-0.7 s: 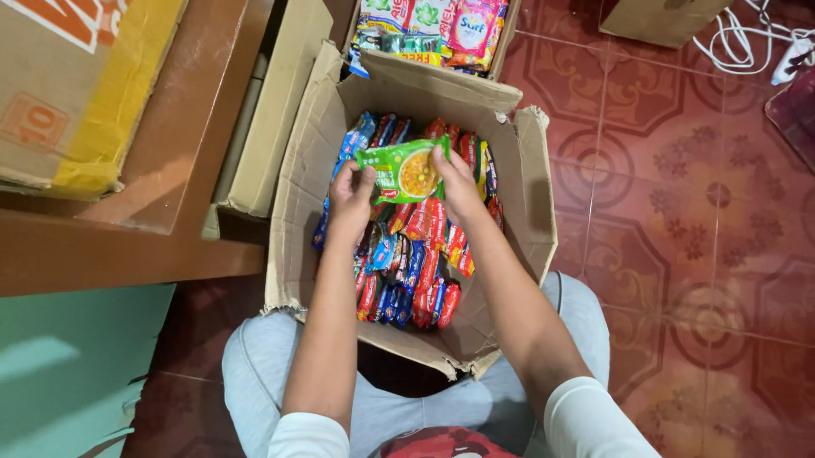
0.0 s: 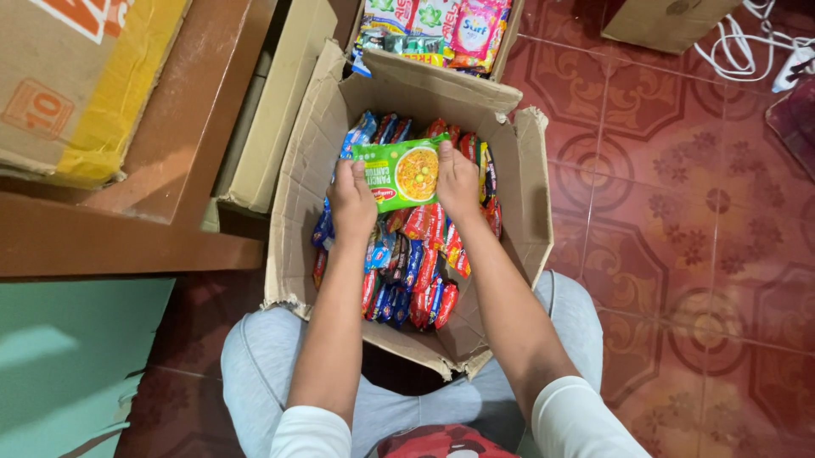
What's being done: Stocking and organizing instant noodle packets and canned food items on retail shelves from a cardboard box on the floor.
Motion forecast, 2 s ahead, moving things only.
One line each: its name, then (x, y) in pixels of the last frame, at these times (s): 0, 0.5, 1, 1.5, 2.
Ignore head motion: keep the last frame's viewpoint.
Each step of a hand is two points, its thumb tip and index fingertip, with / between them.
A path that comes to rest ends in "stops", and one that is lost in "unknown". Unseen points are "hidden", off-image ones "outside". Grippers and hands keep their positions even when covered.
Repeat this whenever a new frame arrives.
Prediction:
green instant noodle packet: (400, 173) (409, 164) (399, 160) (410, 194) (423, 145)
left hand: (360, 162)/(359, 166) (341, 161)/(356, 179) (394, 165)/(400, 152) (407, 187)/(410, 173) (397, 165)/(406, 166)
right hand: (446, 142)/(438, 161) (453, 137)/(433, 157) (439, 140)/(430, 163) (432, 144)/(413, 144) (472, 128)/(466, 132)

